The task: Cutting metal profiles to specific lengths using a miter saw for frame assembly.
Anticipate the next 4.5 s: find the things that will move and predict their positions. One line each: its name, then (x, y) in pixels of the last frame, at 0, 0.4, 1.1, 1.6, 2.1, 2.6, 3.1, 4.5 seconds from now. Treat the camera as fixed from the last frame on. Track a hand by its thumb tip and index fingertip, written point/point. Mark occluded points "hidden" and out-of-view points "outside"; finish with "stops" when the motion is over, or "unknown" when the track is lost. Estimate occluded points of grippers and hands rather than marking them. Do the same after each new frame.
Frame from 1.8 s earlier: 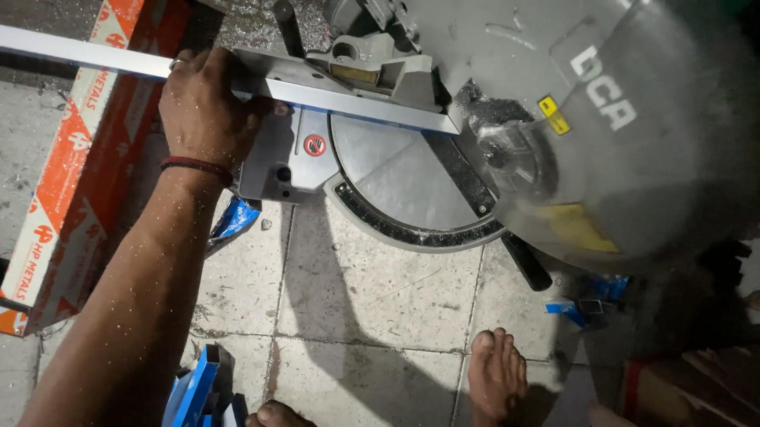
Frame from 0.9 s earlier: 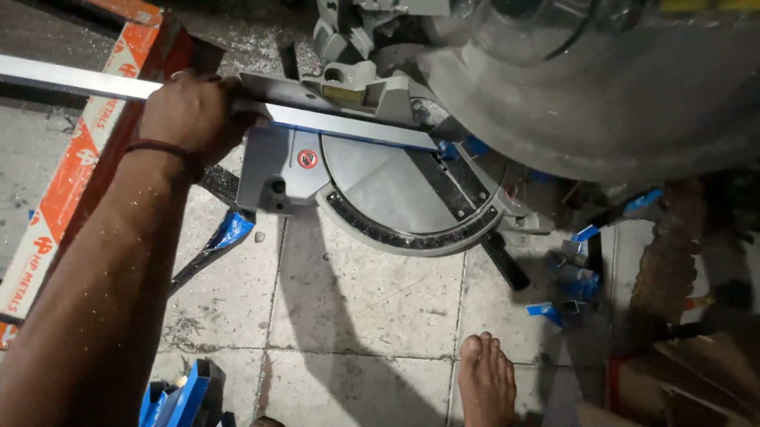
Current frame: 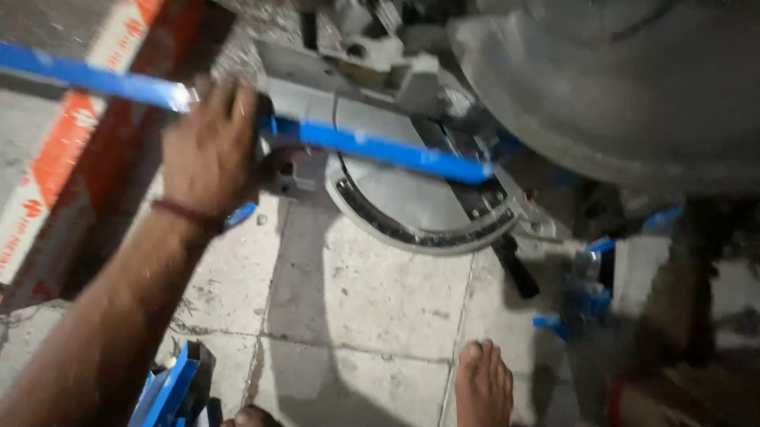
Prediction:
long metal profile with blue film: (267, 122) (255, 168) (278, 177) (282, 166) (267, 153) (281, 120) (258, 100) (35, 36)
tiny metal scrap with blue film: (484, 152) (504, 162) (574, 213) hidden hidden hidden hidden hidden
left hand: (291, 146)/(254, 105) (284, 189)/(268, 160) (291, 191)/(270, 170) (290, 177)/(276, 158) (266, 171)/(253, 155) (282, 137)/(282, 109) (268, 115)/(260, 97) (271, 94)/(272, 65)
right hand: (461, 365)/(468, 349) (496, 171)/(487, 130) (556, 225)/(549, 207) (555, 192)/(538, 169) (590, 235)/(606, 242) (533, 263)/(512, 235) (644, 274)/(638, 263) unknown

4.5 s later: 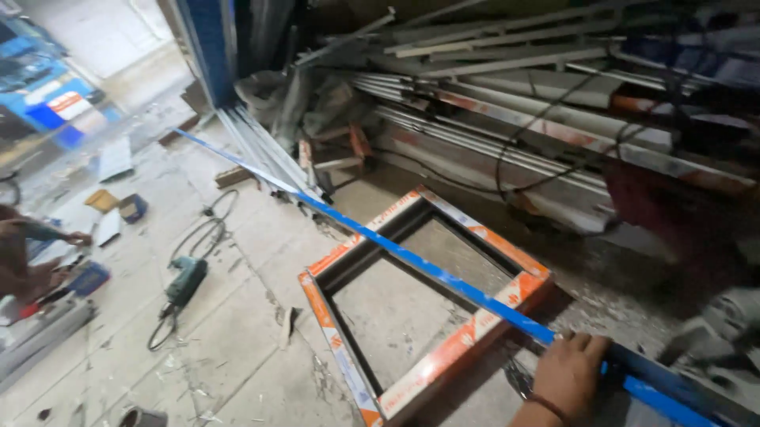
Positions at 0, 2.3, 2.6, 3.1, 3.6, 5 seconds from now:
long metal profile with blue film: (475, 295) (561, 342) (601, 343) (619, 356) (618, 356) (604, 340)
left hand: (603, 366)/(610, 347) (575, 368)/(581, 349) (592, 354)/(603, 336) (607, 363)/(604, 343) (602, 359)/(600, 344) (616, 359)/(605, 341)

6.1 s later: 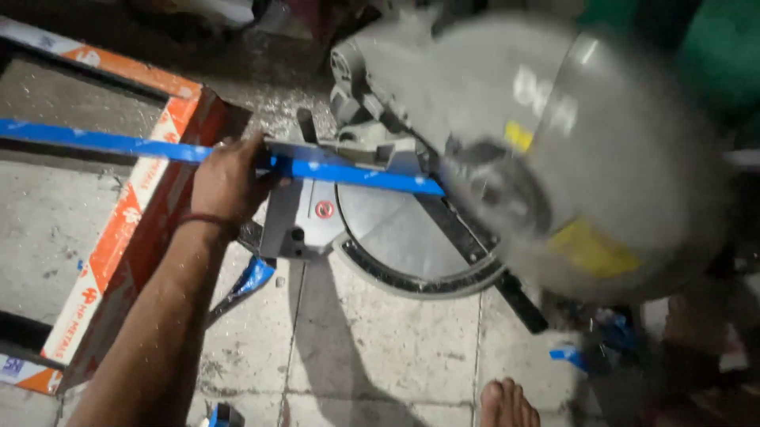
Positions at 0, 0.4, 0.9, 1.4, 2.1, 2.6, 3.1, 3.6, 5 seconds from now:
long metal profile with blue film: (261, 161) (266, 162) (278, 172) (292, 170) (270, 167) (259, 165) (284, 162) (286, 164) (273, 163)
grey DCA miter saw head: (570, 160) (599, 98) (573, 127) (573, 127) (573, 127) (573, 127) (573, 127) (583, 145) (574, 165)
short mitered metal piece: hidden (483, 223) (483, 223) (483, 223) (478, 230) (267, 396) stops
left hand: (281, 179)/(260, 153) (254, 172)/(257, 165) (293, 183)/(273, 175) (305, 178)/(272, 136) (294, 177)/(267, 140) (284, 178)/(266, 149) (310, 175)/(275, 158) (302, 171)/(267, 159) (294, 185)/(262, 156)
right hand: (492, 388)/(487, 399) (492, 393)/(495, 389) (505, 394)/(502, 399) (497, 396)/(501, 392) (493, 344)/(494, 344) (490, 401)/(485, 408) (501, 382)/(500, 387) (493, 389)/(495, 396) (487, 383)/(488, 384)

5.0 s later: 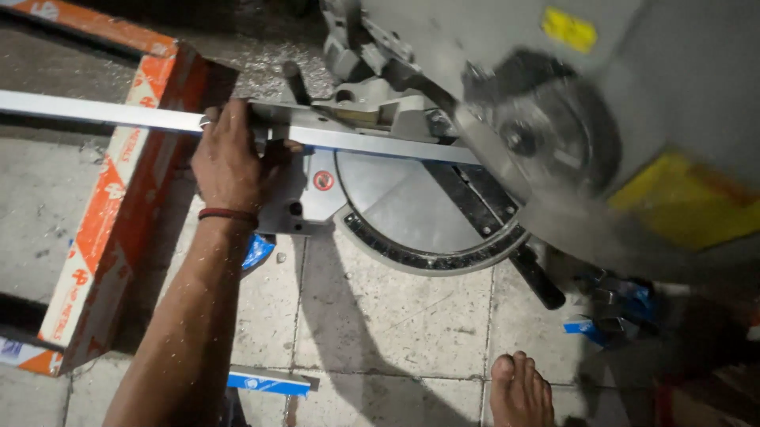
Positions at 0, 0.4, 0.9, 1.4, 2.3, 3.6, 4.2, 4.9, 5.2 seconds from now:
grey DCA miter saw head: (606, 125) (596, 131) (589, 136) (562, 143) (654, 43) (635, 47) (635, 47) (638, 65) (638, 88)
left hand: (286, 155)/(247, 122) (281, 149)/(246, 124) (281, 153)/(249, 118) (288, 146)/(248, 120) (259, 150)/(246, 136) (311, 141)/(245, 117) stops
right hand: (499, 361)/(499, 361) (505, 364)/(503, 366) (513, 359)/(509, 366) (515, 361)/(509, 368) (518, 361)/(510, 370) (495, 364)/(486, 363) (510, 356)/(505, 367) (505, 357)/(502, 360) (498, 363)/(502, 362)

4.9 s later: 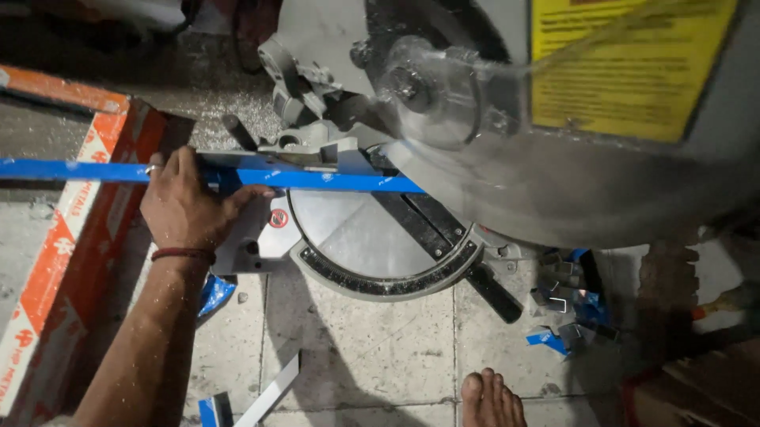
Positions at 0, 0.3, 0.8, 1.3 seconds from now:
grey DCA miter saw head: (546, 107) (549, 126) (512, 145) (505, 159)

